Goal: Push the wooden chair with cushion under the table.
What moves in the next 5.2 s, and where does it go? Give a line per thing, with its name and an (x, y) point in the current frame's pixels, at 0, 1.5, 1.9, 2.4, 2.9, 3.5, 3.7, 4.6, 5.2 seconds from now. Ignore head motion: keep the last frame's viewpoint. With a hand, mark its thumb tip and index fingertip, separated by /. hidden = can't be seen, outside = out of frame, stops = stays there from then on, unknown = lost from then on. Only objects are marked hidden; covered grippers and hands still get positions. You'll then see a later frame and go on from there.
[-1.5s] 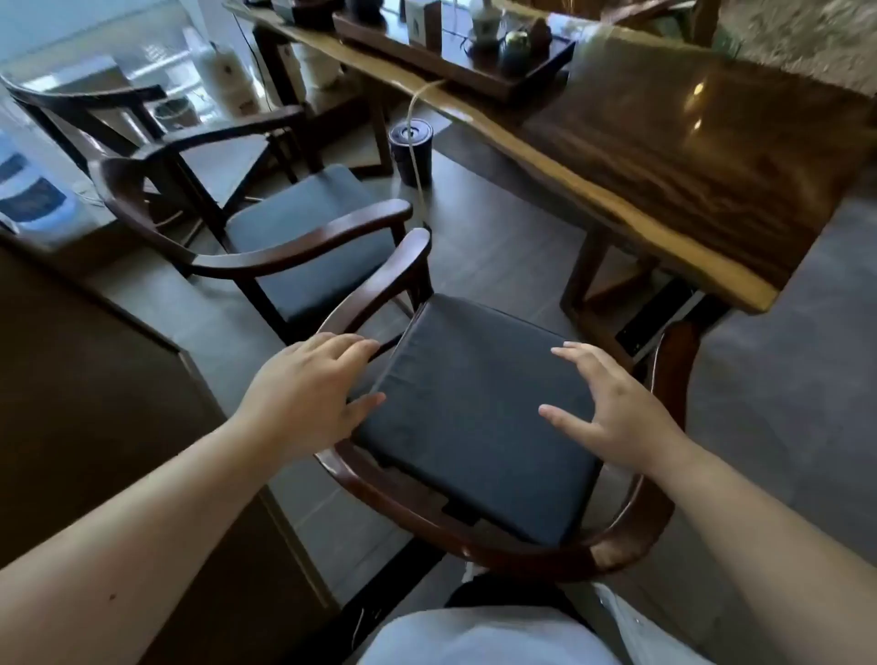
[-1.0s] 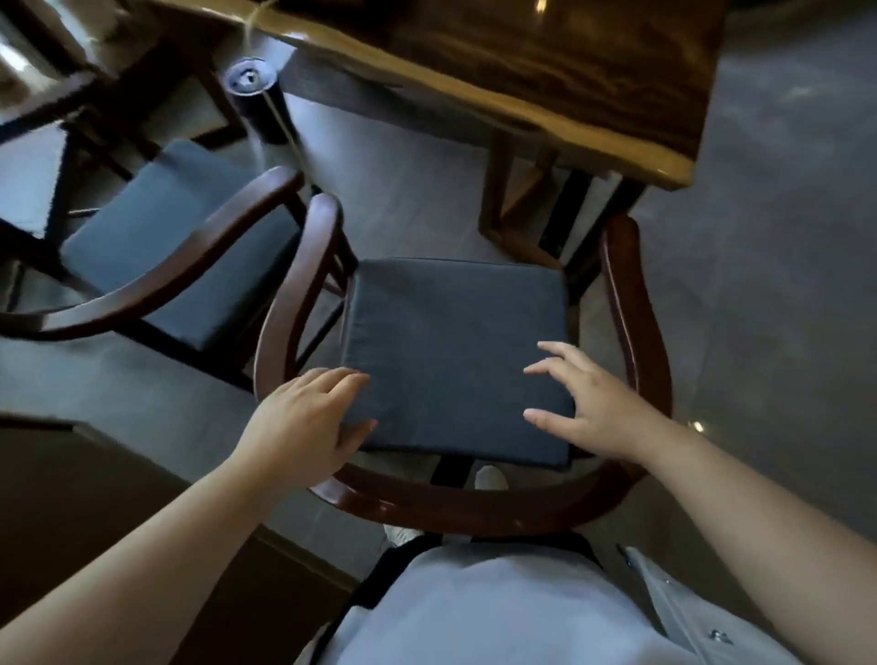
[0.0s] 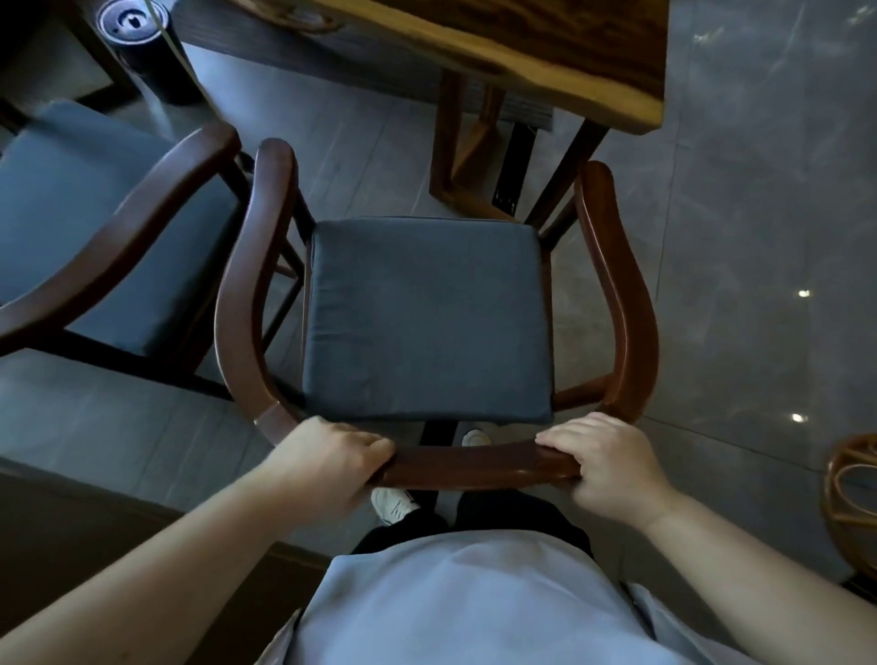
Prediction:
wooden armchair with blue cushion: (429, 326) (407, 290) (405, 283) (396, 254) (406, 254) (429, 247) (428, 248) (423, 237) (424, 213)
left hand: (375, 480)/(380, 467) (300, 397)/(311, 368) (288, 367)/(290, 358) (250, 304)/(268, 291) (322, 312)/(311, 298) (417, 318)/(396, 301) (409, 316)/(402, 295) (367, 288)/(360, 270) (210, 275)/(181, 218)
right hand: (563, 471)/(540, 445) (411, 432)/(418, 397) (401, 418)/(418, 398) (393, 372)/(395, 347) (496, 368)/(490, 348) (568, 333)/(556, 319) (551, 338)/(547, 325) (499, 328)/(490, 318) (312, 271)/(296, 216)

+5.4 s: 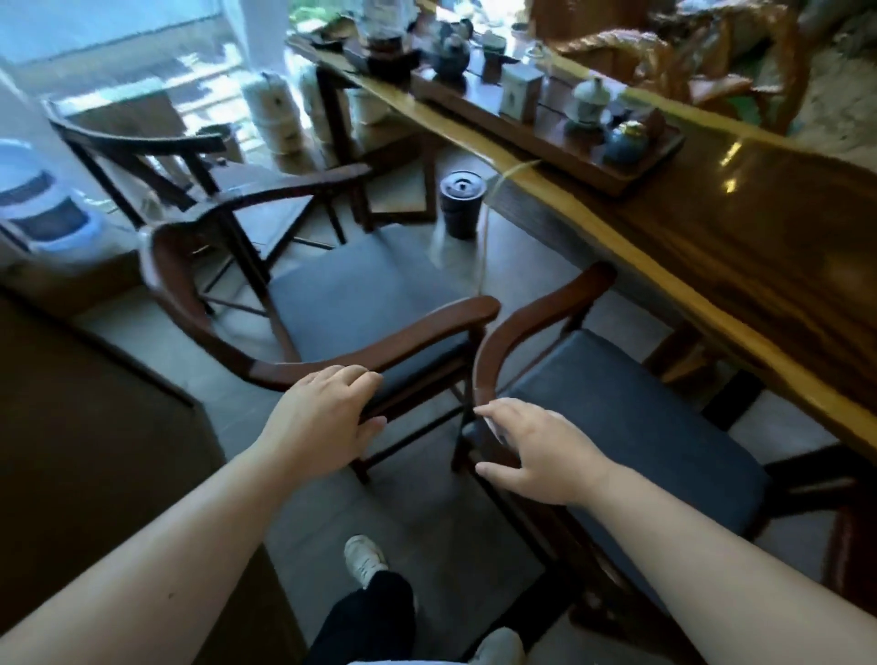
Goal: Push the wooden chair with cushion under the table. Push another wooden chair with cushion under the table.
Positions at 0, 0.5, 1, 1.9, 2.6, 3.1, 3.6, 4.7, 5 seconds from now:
wooden armchair with blue cushion: (363, 308) (363, 308) (366, 311) (364, 309) (369, 304) (376, 295) (365, 279) (371, 247) (375, 241)
left hand: (381, 424)/(375, 384) (297, 386)/(296, 361) (265, 369)/(270, 341) (167, 298)/(191, 290) (215, 307)/(224, 310) (230, 301)/(240, 295) (219, 301)/(224, 287) (259, 271)/(258, 256) (270, 269)/(275, 256)
right hand: (475, 462)/(476, 404) (380, 421)/(380, 378) (362, 381)/(359, 345) (220, 364)/(252, 351) (302, 384)/(314, 376) (308, 368)/(314, 347) (271, 336)/(283, 325) (308, 317)/(317, 301) (318, 314)/(328, 302)

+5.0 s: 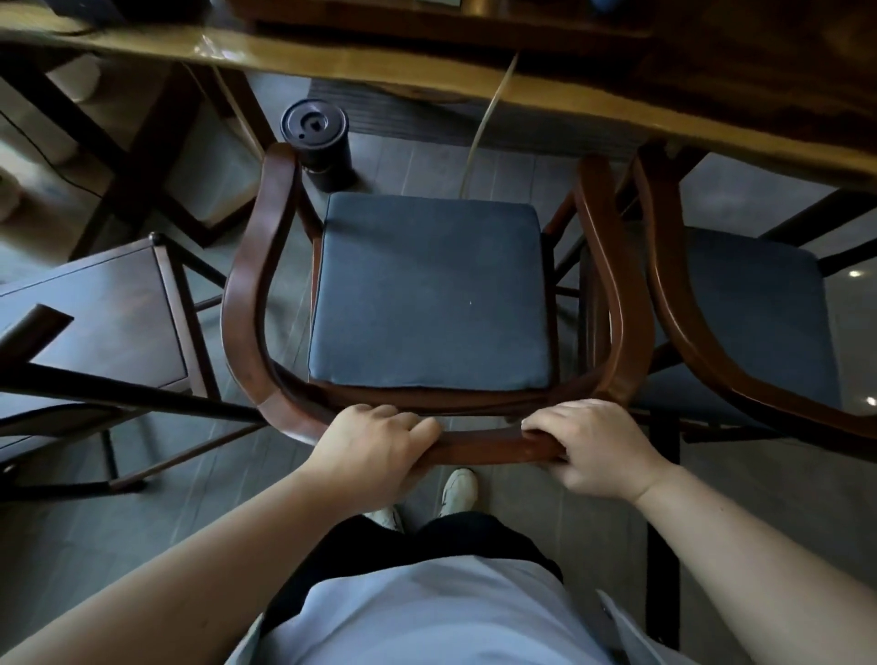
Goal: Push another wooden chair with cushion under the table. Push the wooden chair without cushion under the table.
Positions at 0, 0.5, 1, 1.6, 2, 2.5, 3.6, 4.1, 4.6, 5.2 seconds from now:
wooden armchair with blue cushion: (430, 296) (433, 297) (423, 270) (434, 260) (438, 273) (441, 272) (442, 240) stops
left hand: (429, 464)/(417, 441) (382, 445)/(358, 430) (309, 381)/(303, 355) (372, 370)/(360, 343) (367, 395)/(358, 369) (391, 394)/(379, 366) outside outside outside outside
right hand: (542, 461)/(530, 434) (529, 453)/(523, 421) (436, 412)/(451, 385) (498, 378)/(505, 360) (498, 404)/(503, 382) (514, 410)/(518, 380) (139, 400)/(100, 329) outside outside outside

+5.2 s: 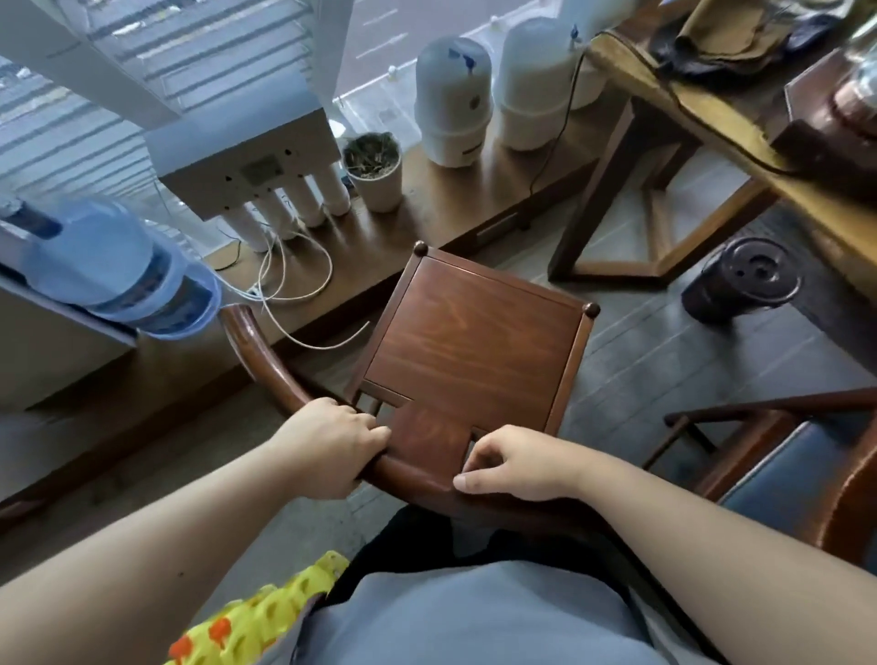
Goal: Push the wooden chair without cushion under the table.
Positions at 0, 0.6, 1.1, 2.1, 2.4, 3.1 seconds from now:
wooden chair without cushion: (473, 350) (471, 348) (522, 369) (602, 357) (604, 357) (612, 356)
left hand: (366, 470)/(378, 448) (361, 466)/(362, 439) (429, 485)/(428, 458) (541, 360)/(547, 341) (545, 353)/(554, 338) (596, 401)/(600, 358)
right hand: (451, 481)/(465, 482) (481, 532)/(509, 533) (558, 588)/(575, 584) (628, 472)/(645, 461) (637, 471)/(659, 464) (641, 466)/(695, 444)

